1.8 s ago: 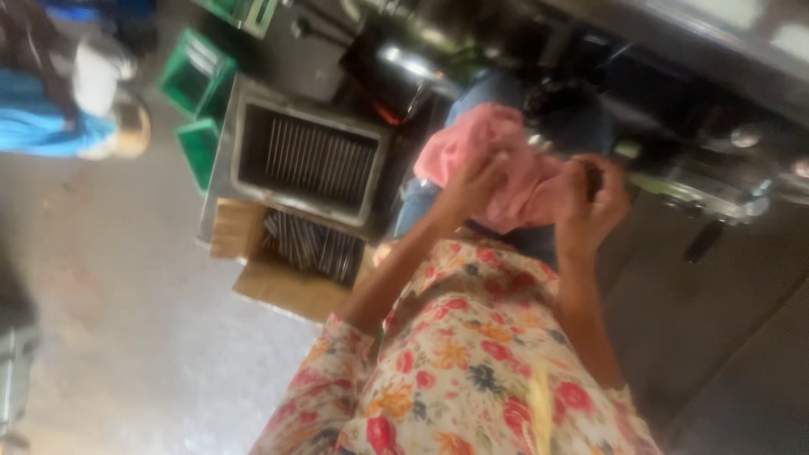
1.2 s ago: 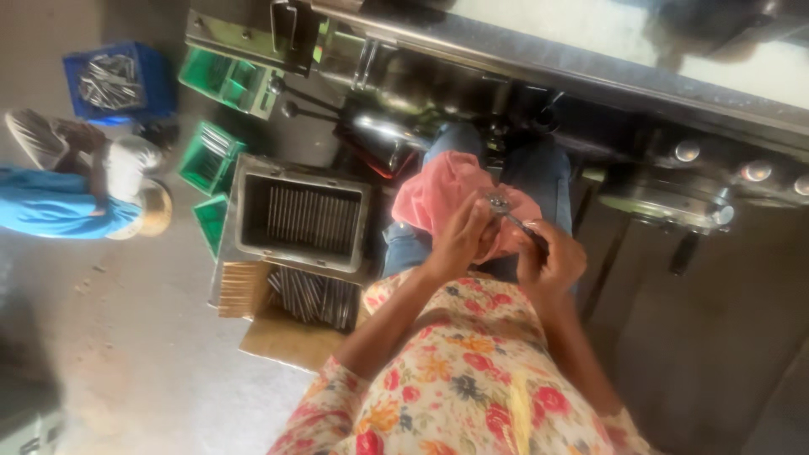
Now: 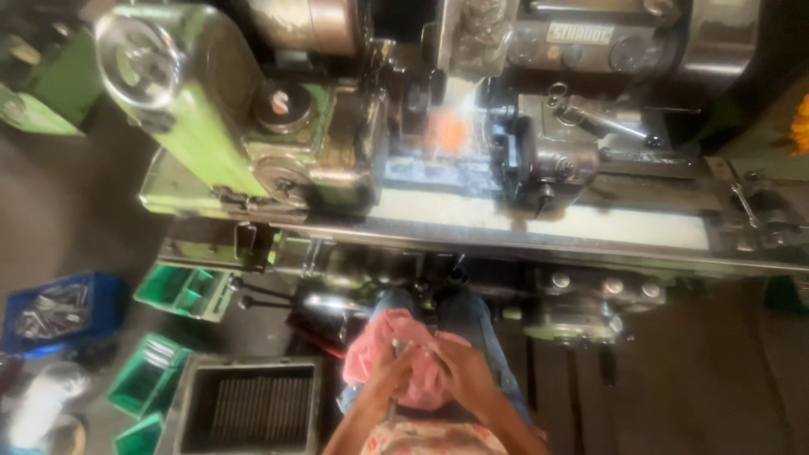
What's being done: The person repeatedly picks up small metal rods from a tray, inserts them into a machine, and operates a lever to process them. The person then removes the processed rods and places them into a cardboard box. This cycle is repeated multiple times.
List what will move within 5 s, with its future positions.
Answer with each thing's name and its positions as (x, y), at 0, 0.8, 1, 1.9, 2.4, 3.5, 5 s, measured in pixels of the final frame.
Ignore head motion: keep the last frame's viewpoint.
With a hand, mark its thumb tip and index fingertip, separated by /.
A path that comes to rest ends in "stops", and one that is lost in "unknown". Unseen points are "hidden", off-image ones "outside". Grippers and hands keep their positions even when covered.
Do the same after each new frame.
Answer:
steel rod: (394, 385) (414, 335) (411, 325) (421, 311) (424, 333) (439, 333) (476, 120)
small metal clamp collar: (398, 345) (415, 323) (413, 310) (421, 293) (426, 287) (442, 306) (447, 112)
small tightening key: (430, 350) (436, 320) (438, 313) (465, 298) hidden (476, 316) hidden
chrome lever with black knob: (616, 125) (616, 125) (616, 125) (616, 125) (616, 125) hidden (606, 107)
left hand: (407, 347)/(407, 348) (433, 325)/(433, 331) (421, 317)/(425, 324) (435, 303)/(428, 297) (436, 278)/(420, 307) (457, 307)/(453, 324) (467, 95)/(464, 94)
right hand: (437, 361)/(431, 341) (443, 333)/(444, 324) (440, 327)/(438, 309) (451, 294)/(478, 306) (474, 302)/(475, 302) (476, 312)/(493, 310) (627, 128)/(643, 125)

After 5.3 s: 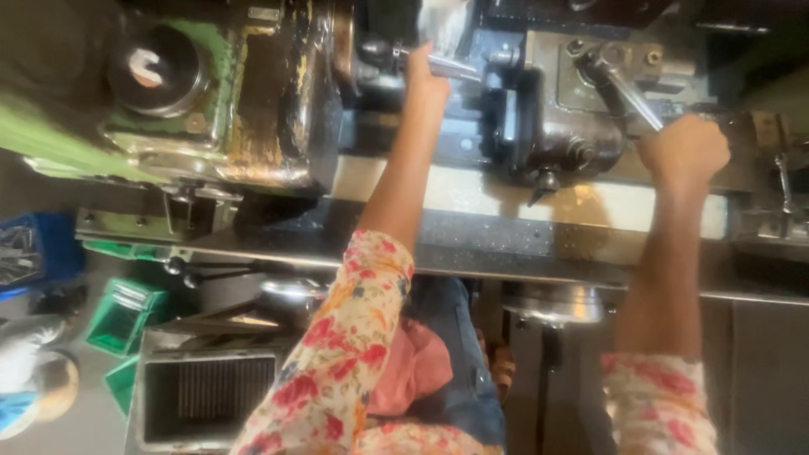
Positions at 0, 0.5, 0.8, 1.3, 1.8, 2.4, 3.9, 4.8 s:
steel rod: (445, 59) (449, 89) (437, 75) (443, 63) (443, 63) (444, 75) (357, 387) (341, 425)
small metal clamp collar: (403, 54) (416, 66) (409, 51) (412, 51) (406, 53) (404, 51) hidden hidden
small metal clamp collar: hidden hidden hidden hidden hidden hidden (358, 394) (342, 437)
chrome lever with black knob: (635, 99) (655, 91) (659, 84) (659, 86) (639, 100) (655, 91) hidden hidden
left hand: (442, 44)/(433, 30) (445, 86)/(429, 50) (441, 71)/(415, 39) (450, 57)/(418, 43) (446, 53)/(425, 42) (404, 47)/(410, 48) (382, 381)/(372, 385) (358, 406)/(352, 410)
right hand: (657, 134)/(680, 132) (684, 120)/(703, 119) (682, 113)/(697, 107) (686, 110)/(711, 110) (662, 146)/(682, 144) (689, 105)/(749, 89) (407, 386)/(395, 380) (376, 393)/(383, 377)

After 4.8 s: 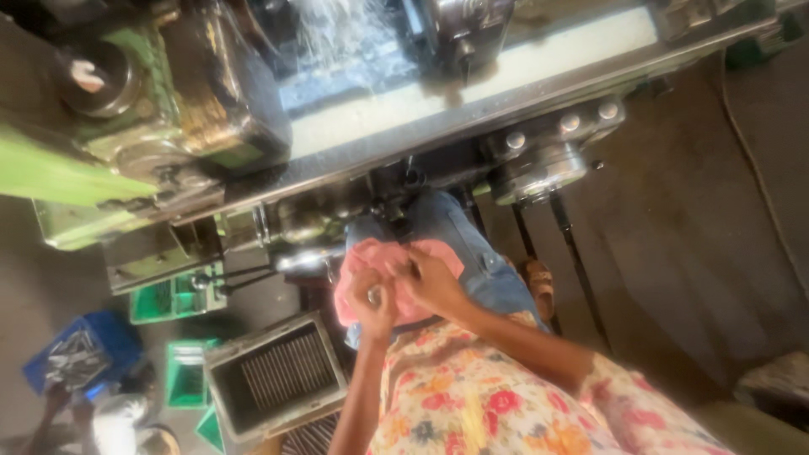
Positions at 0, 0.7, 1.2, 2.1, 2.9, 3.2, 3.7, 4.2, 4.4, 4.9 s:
steel rod: (375, 297) (397, 293) (381, 291) (327, 323) (304, 352) (288, 346) hidden hidden hidden hidden
small metal clamp collar: (375, 296) (385, 280) (379, 285) hidden (465, 226) (474, 229) (482, 235) (472, 220) (476, 221) (473, 231)
small tightening key: (411, 269) (406, 269) (402, 268) hidden (483, 218) (491, 222) (500, 229) (484, 212) (488, 214) (488, 223)
left hand: (383, 277)/(380, 284) (371, 271)/(378, 278) (387, 275)/(396, 277) (328, 314)/(314, 313) (318, 348)/(288, 331) (300, 335)/(288, 323) (296, 331)/(292, 321) (356, 428)/(339, 423) (347, 423)/(327, 421) (331, 410)/(327, 404)
right hand: (396, 267)/(399, 257) (405, 265)/(405, 271) (410, 254)/(408, 259) (474, 208)/(484, 203) (481, 223)/(486, 222) (490, 225)/(495, 223) (496, 232)/(503, 230) (493, 218)/(498, 214) (498, 219)/(499, 215) (489, 227)/(494, 226)

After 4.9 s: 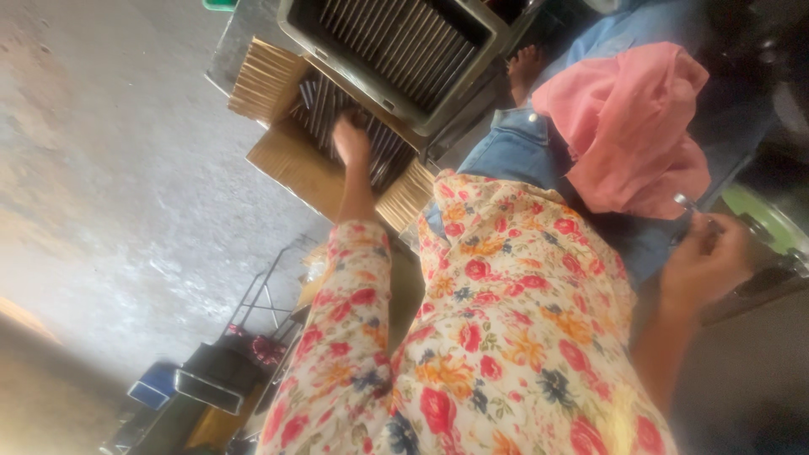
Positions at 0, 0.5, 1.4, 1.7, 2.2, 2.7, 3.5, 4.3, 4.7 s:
steel rod: (353, 123) (516, 96) (624, 177) (631, 213) (581, 137) (545, 151) (596, 171) (765, 161) outside
small metal clamp collar: (680, 198) (660, 153) (665, 169) (635, 207) (622, 114) (595, 107) (647, 140) outside outside
small tightening key: (704, 217) (688, 179) (679, 214) (664, 195) (642, 166) (623, 140) (709, 214) outside hidden
left hand: (356, 109)/(355, 97) (516, 92)/(532, 85) (652, 160)/(662, 166) (633, 237)/(667, 200) (636, 130)/(634, 126) (608, 114)/(581, 128) (659, 152)/(646, 166) outside outside
right hand: (698, 220)/(701, 225) (680, 173)/(683, 175) (672, 209)/(685, 206) (653, 200)/(620, 208) (664, 178)/(658, 173) (612, 163)/(632, 144) (712, 212)/(753, 221) outside outside

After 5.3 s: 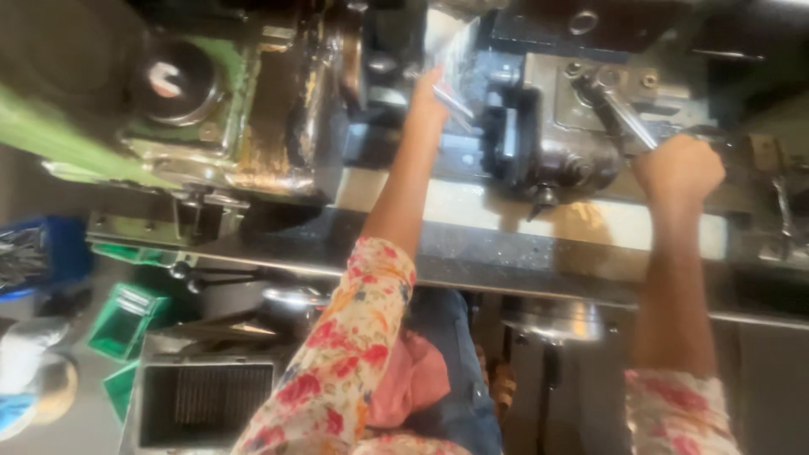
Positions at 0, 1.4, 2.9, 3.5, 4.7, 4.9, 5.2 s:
steel rod: (447, 77) (444, 81) hidden (341, 316) (373, 410) (353, 396) (331, 372)
steel rod: (451, 102) (448, 72) (448, 76) (448, 76) hidden hidden hidden
small metal clamp collar: (412, 71) hidden hidden (342, 311) (376, 408) (357, 388) (351, 371)
chrome lever with black knob: (628, 119) (635, 118) (663, 124) (663, 124) (663, 124) hidden hidden
left hand: (453, 67)/(445, 42) (447, 74)/(432, 62) (426, 38)/(413, 42) (365, 317)/(363, 313) (393, 397)/(373, 402) (367, 374)/(364, 382) (339, 357)/(346, 356)
right hand: (651, 156)/(670, 155) (668, 160)/(685, 159) (576, 246)/(575, 249) (488, 273)/(491, 273) (409, 378)/(400, 391) (378, 373)/(391, 385) (355, 373)/(363, 376)

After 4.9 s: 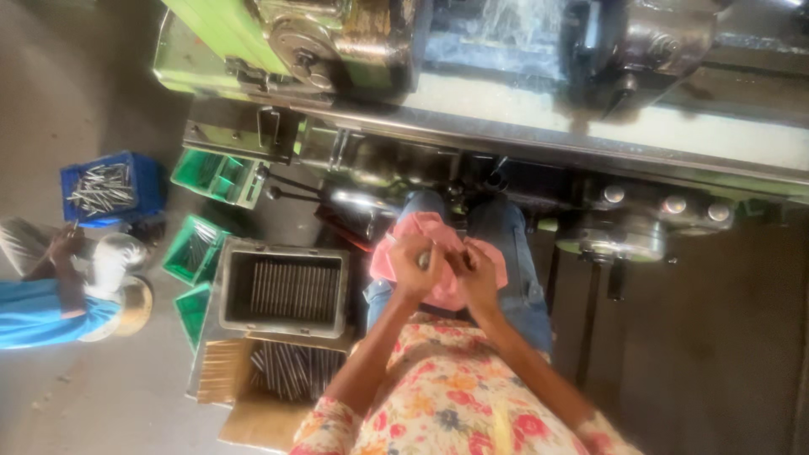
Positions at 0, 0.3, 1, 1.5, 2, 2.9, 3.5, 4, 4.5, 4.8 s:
steel rod: (423, 260) (402, 245) (309, 286) (305, 295) hidden hidden hidden hidden hidden hidden
steel rod: hidden hidden hidden hidden hidden (328, 352) (474, 252) (464, 269) (482, 285) (442, 253)
small metal clamp collar: (425, 259) (421, 243) (520, 246) (510, 263) (520, 253) (504, 256) (484, 237) (470, 253) (488, 281) (447, 237)
small tightening key: hidden hidden (547, 258) (535, 272) (544, 258) (528, 263) (516, 253) (492, 269) hidden hidden
left hand: (437, 242)/(433, 250) (410, 230)/(415, 233) (316, 279)/(310, 260) (323, 290)/(302, 273) (333, 367)/(332, 353) (327, 348)/(324, 342) (475, 241)/(481, 244) (456, 249)/(471, 254) (483, 294)/(481, 264) (461, 246)/(453, 233)
right hand: (444, 250)/(455, 263) (424, 244)/(430, 249) (538, 253)/(545, 253) (526, 269)/(534, 267) (535, 258)/(542, 254) (517, 261)/(527, 260) (510, 250)/(515, 245) (490, 269)/(495, 262) (498, 275)/(508, 291) (480, 281)/(485, 271)

